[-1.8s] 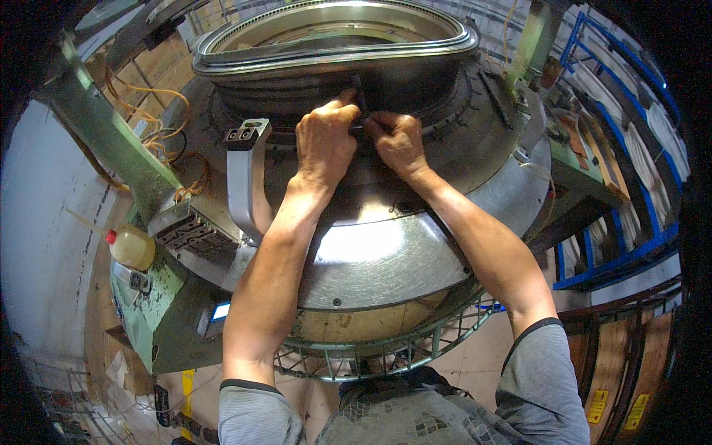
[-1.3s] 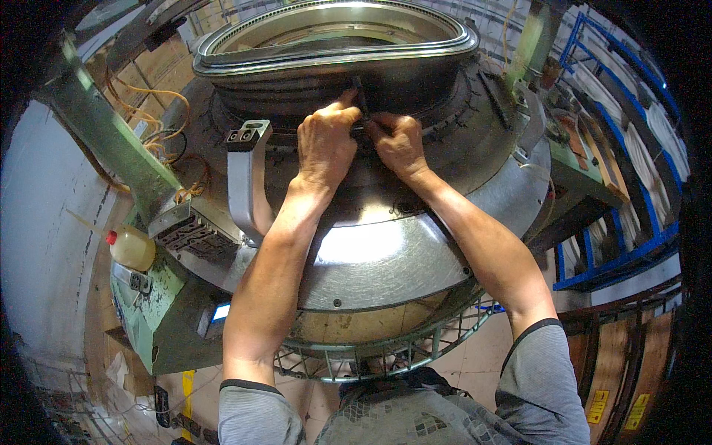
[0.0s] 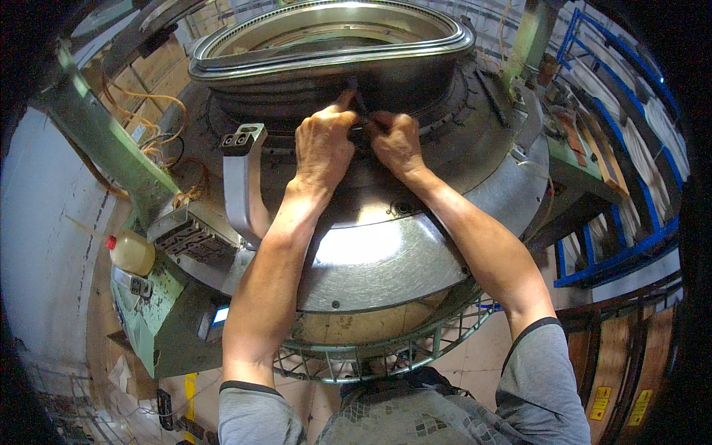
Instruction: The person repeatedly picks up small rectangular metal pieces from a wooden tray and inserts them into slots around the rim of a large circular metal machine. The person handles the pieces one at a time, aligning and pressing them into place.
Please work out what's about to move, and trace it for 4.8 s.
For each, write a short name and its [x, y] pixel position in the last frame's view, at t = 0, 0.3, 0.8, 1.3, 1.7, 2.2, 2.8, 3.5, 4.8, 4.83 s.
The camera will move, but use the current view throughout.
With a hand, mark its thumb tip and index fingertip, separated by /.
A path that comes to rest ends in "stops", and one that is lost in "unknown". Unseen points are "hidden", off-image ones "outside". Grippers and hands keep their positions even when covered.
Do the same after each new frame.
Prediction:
thin flat metal strip: [358, 97] [353, 101] [355, 126] [360, 111] hidden hidden hidden hidden hidden hidden
thin flat metal strip: hidden hidden hidden hidden hidden hidden [362, 124] [361, 96] stops
small bundle of metal pieces: hidden hidden hidden hidden hidden [324, 92] [347, 106] [331, 94] hidden hidden
left hand: [339, 131]/[351, 124] [332, 126]/[340, 125] [336, 140]/[340, 139] [339, 128]/[344, 129] [332, 126]/[338, 126] [327, 105]/[326, 94] [354, 120]/[354, 118] [347, 109]/[342, 96] [346, 126]/[358, 118] [347, 125]/[359, 118]
right hand: [367, 124]/[367, 120] [355, 125]/[359, 122] [372, 164]/[377, 168] [372, 141]/[375, 144] [362, 97]/[375, 100] [355, 91]/[347, 85] [364, 144]/[361, 139] [366, 122]/[367, 122] [368, 121]/[370, 114] [369, 121]/[371, 114]

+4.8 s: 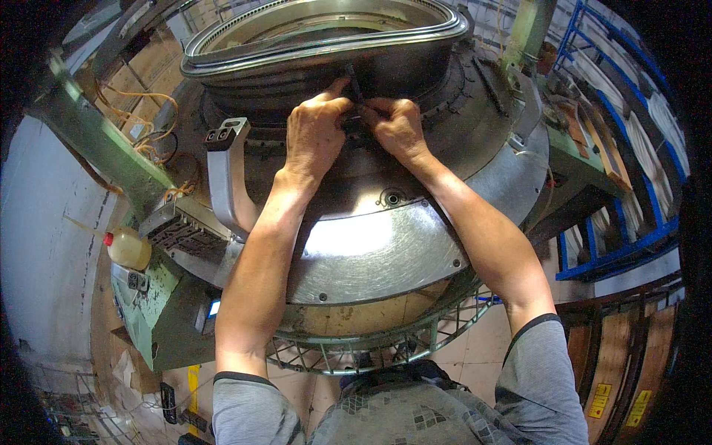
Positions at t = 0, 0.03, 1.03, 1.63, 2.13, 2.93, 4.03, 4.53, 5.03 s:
thin flat metal strip: [355, 85] [355, 84] [356, 84] [358, 85] [360, 88] [359, 105] hidden hidden hidden
small bundle of metal pieces: hidden hidden hidden hidden hidden hidden hidden [321, 82] [340, 85]
left hand: [336, 116]/[348, 108] [337, 116]/[348, 108] [337, 117]/[352, 107] [335, 120]/[353, 108] [332, 121]/[349, 107] [327, 128]/[339, 120] [326, 105]/[338, 95] [314, 99]/[318, 77] [354, 100]/[351, 90]
right hand: [359, 110]/[362, 104] [360, 110]/[362, 103] [362, 110]/[364, 103] [363, 109]/[365, 102] [368, 112]/[367, 104] [378, 137]/[379, 139] [358, 84]/[349, 86] [346, 102]/[368, 101] [352, 117]/[357, 110]

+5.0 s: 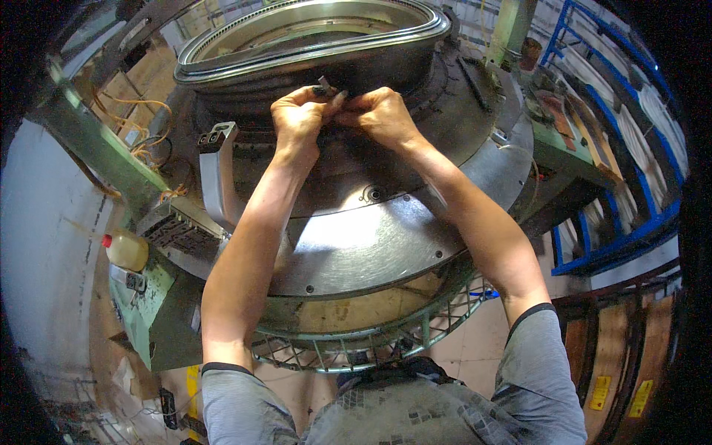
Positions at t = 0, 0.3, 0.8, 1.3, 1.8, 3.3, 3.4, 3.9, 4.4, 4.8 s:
thin flat metal strip: hidden [348, 109] [345, 85] stops
left hand: [337, 103]/[334, 93] [336, 107]/[341, 102] [327, 99]/[327, 93] [320, 113]/[330, 109] [320, 118]/[331, 111] [321, 121]/[334, 113] stops
right hand: [336, 119]/[342, 112] [349, 122]/[344, 119] [352, 109]/[352, 112] [353, 109]/[354, 107] [354, 108]/[356, 107] [355, 107]/[359, 103] stops

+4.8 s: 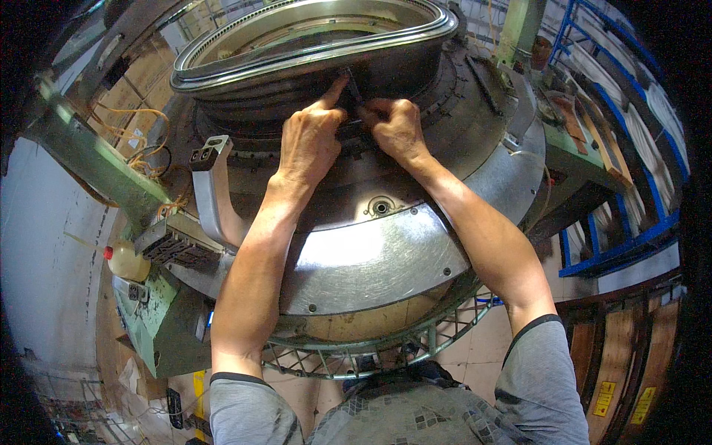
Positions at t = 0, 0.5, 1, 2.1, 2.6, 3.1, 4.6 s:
thin flat metal strip: [353, 87] [353, 88] [354, 89] [354, 88] [350, 95] [357, 123] hidden
left hand: [324, 126]/[338, 121] [324, 126]/[338, 121] [323, 128]/[336, 124] [324, 131]/[337, 124] [314, 124]/[345, 76] [327, 133]/[330, 131] [340, 101]/[334, 94]
right hand: [362, 111]/[364, 106] [360, 112]/[364, 106] [361, 111]/[364, 106] [361, 110]/[364, 105] [350, 118]/[355, 113] [374, 152]/[372, 152] [341, 123]/[338, 118]

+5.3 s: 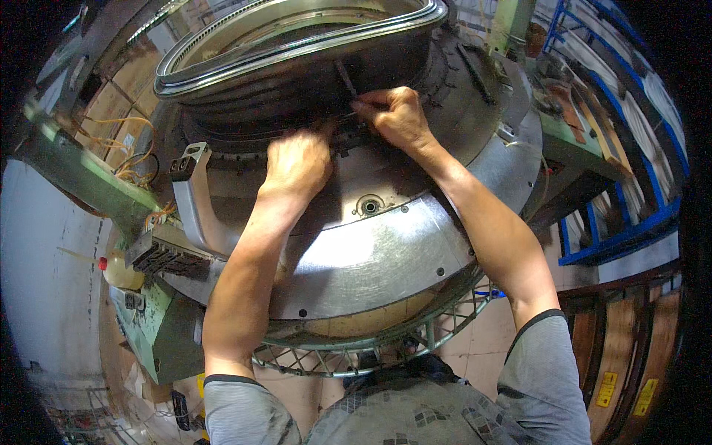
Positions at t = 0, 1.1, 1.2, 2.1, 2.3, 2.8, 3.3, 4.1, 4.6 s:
left hand: [314, 150]/[332, 115] [335, 130]/[336, 122] [336, 132]/[337, 122] [332, 137]/[337, 123] [333, 137]/[338, 123] [333, 139]/[337, 124] [332, 136]/[337, 126] [332, 142]/[334, 128] [328, 141]/[336, 130]

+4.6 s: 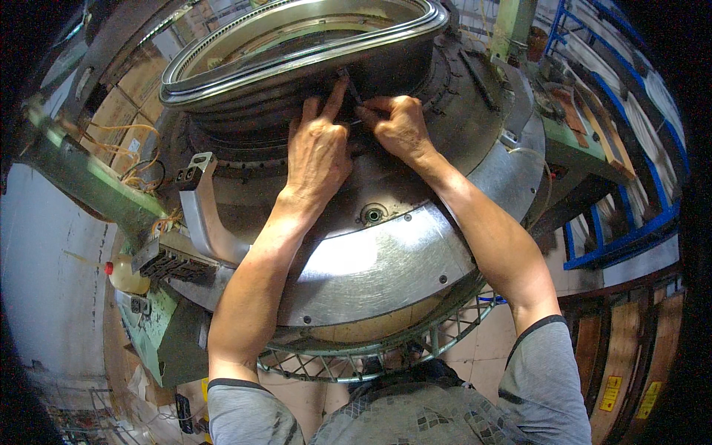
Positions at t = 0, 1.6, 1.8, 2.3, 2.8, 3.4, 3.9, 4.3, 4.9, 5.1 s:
thin flat metal strip: [352, 88] [351, 103] [350, 104] [355, 98] hidden hidden hidden hidden hidden hidden
small bundle of metal pieces: hidden hidden hidden hidden hidden [332, 98] [252, 253] [241, 286] [239, 266] [256, 202]
left hand: [332, 149]/[339, 139] [330, 136]/[335, 81] [330, 137]/[337, 103] [334, 137]/[339, 100] [324, 134]/[341, 100] [331, 98]/[324, 92] [262, 262]/[256, 244] [252, 292]/[244, 281] [254, 272]/[247, 258] [281, 213]/[275, 194]
right hand: [366, 114]/[363, 107] [353, 129]/[358, 125] [363, 136]/[362, 132] [361, 119]/[364, 116] [353, 94]/[369, 95] [350, 74]/[340, 77] [360, 110]/[378, 106] [282, 240]/[297, 222] [316, 216]/[309, 198] [317, 227]/[318, 211]

